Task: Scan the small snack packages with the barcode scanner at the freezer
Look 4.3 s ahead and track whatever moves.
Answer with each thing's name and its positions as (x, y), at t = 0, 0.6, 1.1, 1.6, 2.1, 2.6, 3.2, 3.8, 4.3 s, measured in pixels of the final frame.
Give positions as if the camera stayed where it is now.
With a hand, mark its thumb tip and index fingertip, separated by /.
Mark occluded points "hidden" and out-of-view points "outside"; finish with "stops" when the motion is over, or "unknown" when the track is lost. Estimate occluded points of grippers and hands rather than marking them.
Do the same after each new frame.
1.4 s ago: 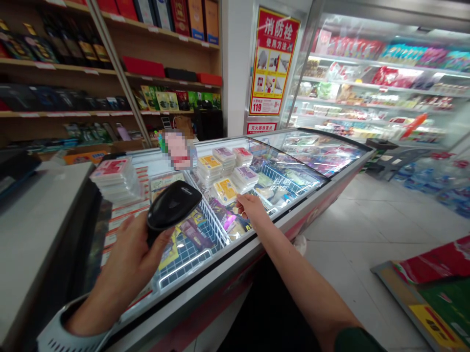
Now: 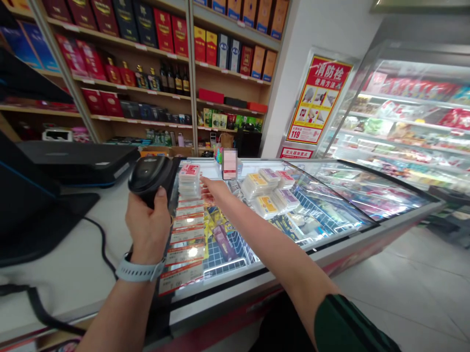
black barcode scanner: (150, 176) (139, 175) (142, 176) (169, 178) (192, 184) (194, 185) (196, 185) (234, 211) (243, 222)
red-label snack package: (189, 171) (189, 171) (195, 171) (224, 188) (231, 194) (231, 194) (251, 193) (263, 206) (264, 207)
left hand: (163, 190)/(153, 187) (153, 189)/(143, 185) (156, 189)/(146, 186) (180, 193)/(168, 185) (197, 201)/(187, 194) unknown
right hand: (200, 179)/(202, 187) (178, 196)/(207, 186) (190, 199)/(206, 190) (218, 220)/(233, 208) (248, 209)/(248, 213) (242, 196)/(246, 208) (261, 200)/(262, 208) (275, 219)/(273, 221) (277, 221)/(276, 221)

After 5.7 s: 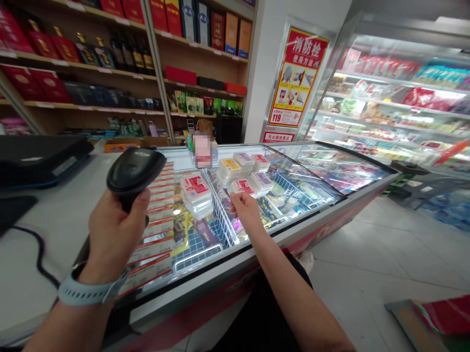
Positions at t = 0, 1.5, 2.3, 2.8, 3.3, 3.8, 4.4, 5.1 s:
black barcode scanner: (135, 172) (172, 184) (204, 205) (204, 204) (191, 193) (179, 187) (110, 169) (145, 173)
red-label snack package: (195, 185) (230, 184) (229, 189) (230, 189) (244, 185) stops
blue-label snack package: hidden (196, 187) (196, 187) (196, 187) (196, 187) (196, 187) (196, 187) (214, 181)
left hand: (148, 194)/(138, 186) (174, 206)/(170, 191) (195, 224)/(199, 210) (195, 225)/(199, 212) (189, 217)/(187, 205) (179, 209)/(175, 197) (127, 188)/(114, 182) (154, 195)/(149, 186)
right hand: (231, 192)/(233, 203) (241, 193)/(241, 196) (242, 200)/(242, 202) (243, 200)/(242, 201) (253, 193)/(251, 201) (254, 188)/(254, 200) (184, 203)/(209, 192) (212, 196)/(226, 181)

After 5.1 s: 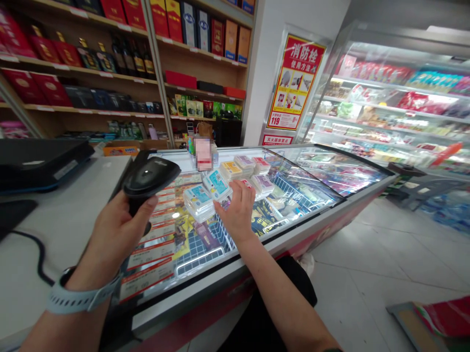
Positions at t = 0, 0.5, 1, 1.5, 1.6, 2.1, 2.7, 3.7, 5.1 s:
black barcode scanner: (149, 177) (191, 198) (190, 197) (188, 195) (184, 193) (181, 191) (135, 175) hidden (189, 197)
blue-label snack package: (217, 184) (222, 185) (222, 186) (227, 185) (239, 183) (266, 180) stops
blue-label snack package: (198, 196) (198, 196) (198, 196) (198, 196) (198, 196) (198, 196) (198, 196) (214, 188) (233, 187)
left hand: (158, 199)/(152, 189) (188, 220)/(188, 203) (187, 220)/(187, 204) (187, 217)/(185, 203) (186, 214)/(183, 201) (184, 212)/(178, 198) (146, 195)/(137, 190) unknown
right hand: (214, 199)/(228, 184) (223, 201)/(232, 186) (223, 202)/(232, 187) (227, 202)/(240, 186) (238, 198)/(252, 184) (265, 187)/(276, 183) (221, 201)/(231, 192) (213, 203)/(227, 188) (229, 201)/(245, 187)

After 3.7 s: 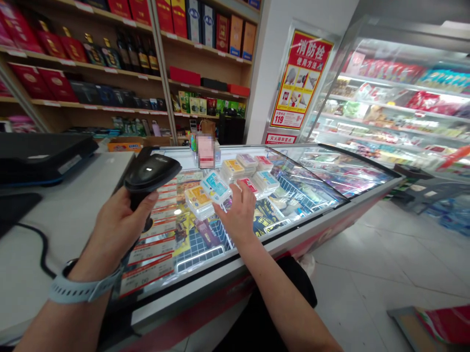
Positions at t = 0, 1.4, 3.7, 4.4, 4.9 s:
black barcode scanner: hidden (190, 194) (162, 179) (198, 200) (199, 200)
blue-label snack package: (216, 186) (234, 186) (249, 184) stops
yellow-label snack package: (198, 196) (198, 196) (227, 190) stops
right hand: (214, 202)/(229, 186) (230, 200)/(247, 186) (224, 202)/(237, 189) stops

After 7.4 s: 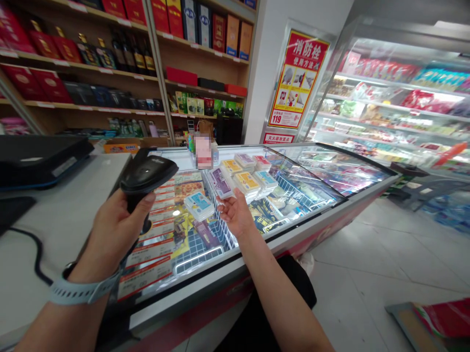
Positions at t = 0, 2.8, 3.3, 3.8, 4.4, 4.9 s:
black barcode scanner: (148, 175) (142, 175) (124, 172) (155, 183) (189, 196) (192, 198)
purple-label snack package: (220, 183) (267, 176) stops
blue-label snack package: (198, 203) (198, 203) (198, 202) (210, 190) (222, 188) (222, 188)
left hand: (155, 194)/(150, 189) (153, 195)/(144, 189) (138, 189)/(129, 186) unknown
right hand: (234, 186)/(223, 196) (217, 209)/(225, 200) (196, 216)/(213, 204) (209, 205)/(223, 191) (220, 204)/(234, 190) (220, 205)/(236, 192)

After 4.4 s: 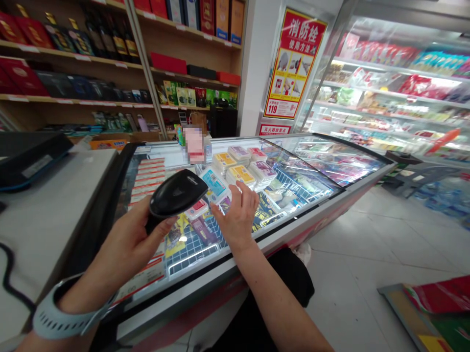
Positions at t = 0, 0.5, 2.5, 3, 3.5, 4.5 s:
black barcode scanner: (177, 194) (181, 196) hidden (122, 173) (150, 181) (180, 197)
blue-label snack package: (214, 184) (214, 184) (243, 170) stops
red-label snack package: (196, 207) (196, 207) (188, 204) (192, 202) (200, 191) (212, 187)
right hand: (212, 201)/(227, 186) (212, 202)/(229, 187) (187, 217)/(205, 204) (193, 215)/(208, 202) (203, 207)/(214, 191) (207, 202)/(223, 188)

